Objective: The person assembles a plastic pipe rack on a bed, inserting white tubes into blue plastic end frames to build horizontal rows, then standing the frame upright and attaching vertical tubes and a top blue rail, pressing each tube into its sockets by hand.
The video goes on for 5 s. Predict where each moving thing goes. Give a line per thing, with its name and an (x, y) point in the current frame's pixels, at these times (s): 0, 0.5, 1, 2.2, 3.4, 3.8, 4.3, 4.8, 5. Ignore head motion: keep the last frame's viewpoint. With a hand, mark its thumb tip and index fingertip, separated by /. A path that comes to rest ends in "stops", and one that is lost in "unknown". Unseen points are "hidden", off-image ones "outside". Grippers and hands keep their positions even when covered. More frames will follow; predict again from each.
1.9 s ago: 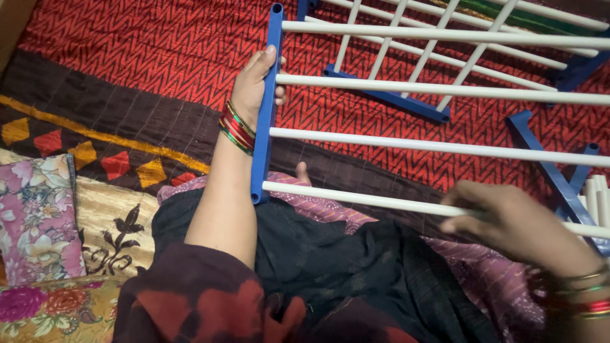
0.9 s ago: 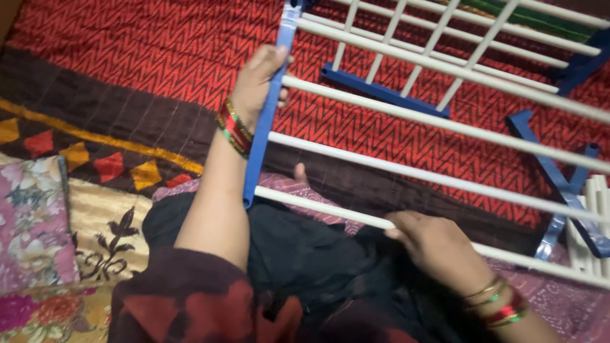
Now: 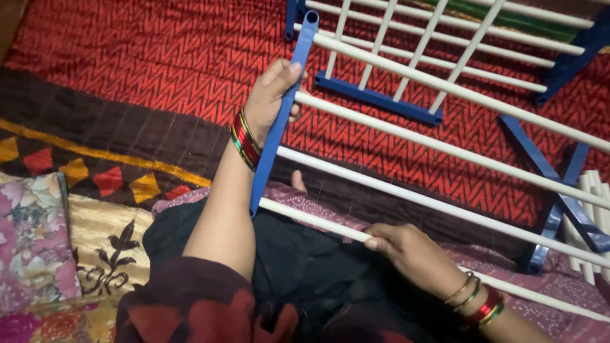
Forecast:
blue rail with four long white tubes: (462, 181) (464, 158) (450, 140) (540, 11) outside (607, 102) (493, 115) outside outside
left hand: (295, 66)/(299, 79) (286, 61)/(293, 70) (256, 65)/(267, 75) (224, 46)/(245, 47) (299, 143)/(322, 135) (278, 202)/(322, 199) (309, 218)/(327, 203) (312, 185)/(335, 163) (311, 193)/(331, 161)
right hand: (367, 242)/(364, 237) (364, 233)/(371, 224) (364, 224)/(376, 204) (484, 206)/(501, 184) (466, 273)/(442, 244) (473, 342)/(471, 309) (493, 280)/(498, 243) outside outside

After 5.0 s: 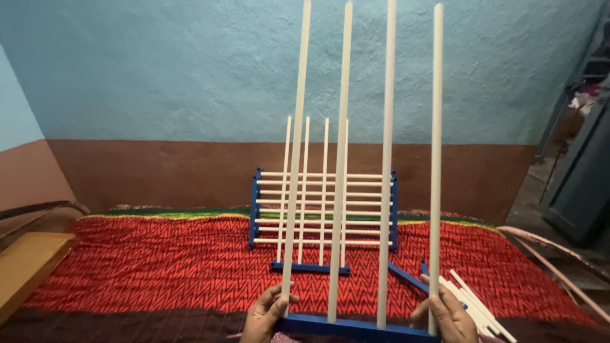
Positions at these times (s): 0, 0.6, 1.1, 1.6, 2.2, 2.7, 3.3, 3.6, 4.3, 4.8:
blue rail with four long white tubes: (362, 176) (352, 242) (363, 217) (344, 172) (349, 187) (352, 218) (348, 216) (342, 225) (336, 207) (337, 225)
left hand: (284, 299)/(291, 284) (280, 306)/(290, 303) (287, 308)/(292, 298) (274, 264)/(281, 254) (282, 292)/(287, 281) (296, 305)/(297, 290) (309, 290)/(307, 269) (306, 298)/(304, 282) (308, 298)/(307, 285) (306, 298)/(303, 282)
right hand: (435, 300)/(425, 279) (421, 306)/(410, 296) (438, 316)/(425, 299) (413, 253)/(400, 245) (417, 277)/(408, 265) (418, 286)/(409, 273) (387, 280)/(383, 269) (378, 286)/(375, 276) (378, 296)/(377, 284) (376, 299)/(384, 290)

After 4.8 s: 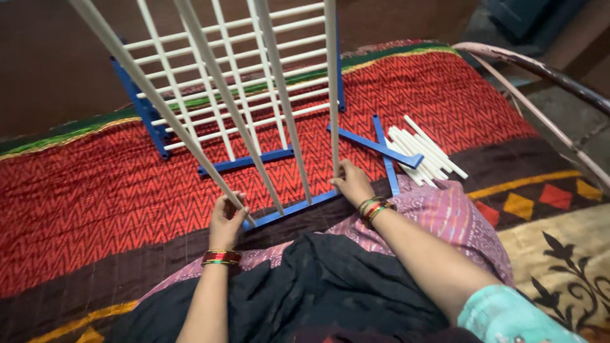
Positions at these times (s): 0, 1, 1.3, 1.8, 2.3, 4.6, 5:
blue rail with four long white tubes: (262, 105) (254, 108) (258, 108) (260, 114) (260, 104) hidden (250, 65)
blue plastic rail with hooked ends: (375, 147) (375, 147) (370, 141) (370, 137) (385, 119) hidden hidden
left hand: (249, 205)/(239, 189) (247, 208)/(246, 197) (246, 207)/(246, 198) (245, 207)/(246, 198) (241, 189)/(237, 176) unknown
right hand: (328, 179)/(335, 166) (355, 173)/(355, 156) (369, 145)/(368, 140) (375, 141)/(373, 135) (382, 126)/(379, 119) unknown

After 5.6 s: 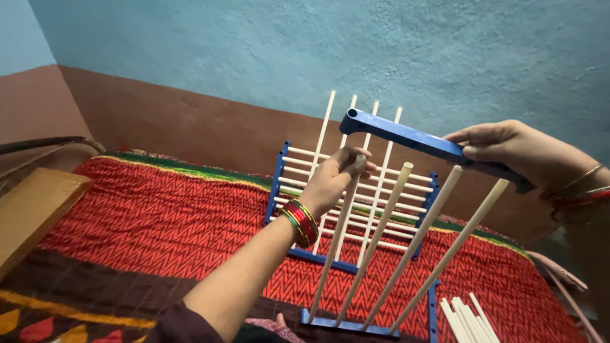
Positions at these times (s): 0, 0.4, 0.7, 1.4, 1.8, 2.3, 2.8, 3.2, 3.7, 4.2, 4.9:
blue plastic rail with hooked ends: (434, 145) (439, 156) (437, 159) (433, 158) (434, 154) (429, 154) (430, 156) (428, 156) (429, 156) stops
left hand: (362, 162)/(369, 158) (361, 162)/(370, 160) (363, 158)/(372, 158) (359, 156)/(369, 159) (360, 156)/(370, 159) (355, 158)/(366, 158) (353, 157)/(364, 160) (353, 158)/(363, 161) (354, 173)/(328, 143) (364, 171)/(346, 137) (360, 164)/(351, 141)
right hand: (464, 154)/(446, 146) (461, 158)/(445, 153) (458, 160)/(440, 157) (457, 165)/(436, 152) (453, 161)/(434, 147) (446, 161)/(428, 147) (449, 163)/(432, 150) (447, 163)/(429, 149) (446, 161)/(427, 152) (444, 164)/(429, 156) (445, 167)/(430, 153)

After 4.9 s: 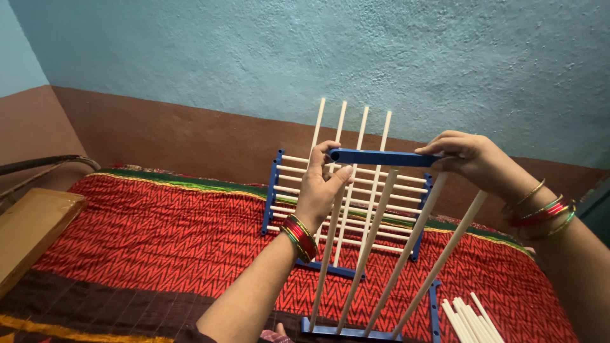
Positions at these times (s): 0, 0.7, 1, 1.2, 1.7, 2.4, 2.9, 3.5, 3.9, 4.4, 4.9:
blue plastic rail with hooked ends: (419, 160) (424, 165) (426, 165) (429, 162) (432, 161) (428, 161) (428, 171) (429, 169) (421, 165) stops
left hand: (349, 168)/(339, 146) (354, 171)/(344, 149) (355, 174)/(347, 151) (352, 172)/(343, 148) (352, 173)/(342, 148) (327, 124)/(337, 117) (370, 140)/(369, 153) (365, 142)/(363, 153) (371, 133)/(365, 145) (362, 178)/(367, 165) (381, 179)/(384, 168)
right hand: (433, 167)/(417, 154) (396, 173)/(396, 155) (375, 170)/(360, 151) (375, 168)/(355, 148) (374, 170)/(349, 152) (373, 173)/(343, 155) (372, 178)/(357, 168) (370, 179)/(351, 166) (392, 177)/(369, 156) (409, 176)/(386, 153) (406, 173)/(389, 153)

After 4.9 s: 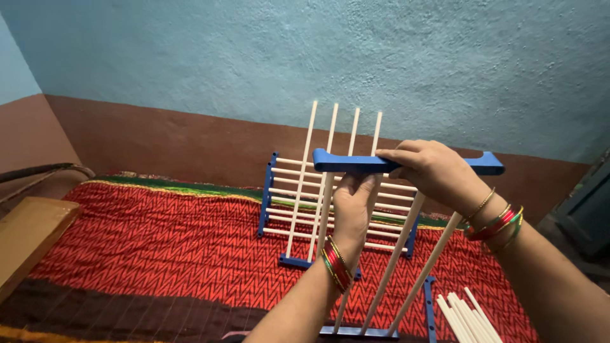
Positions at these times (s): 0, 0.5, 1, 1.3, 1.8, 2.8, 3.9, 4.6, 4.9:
left hand: (371, 178)/(373, 167) (378, 189)/(378, 167) (360, 186)/(359, 169) (359, 186)/(360, 171) (365, 186)/(366, 174) (373, 175)/(372, 167) (379, 178)/(381, 166) stops

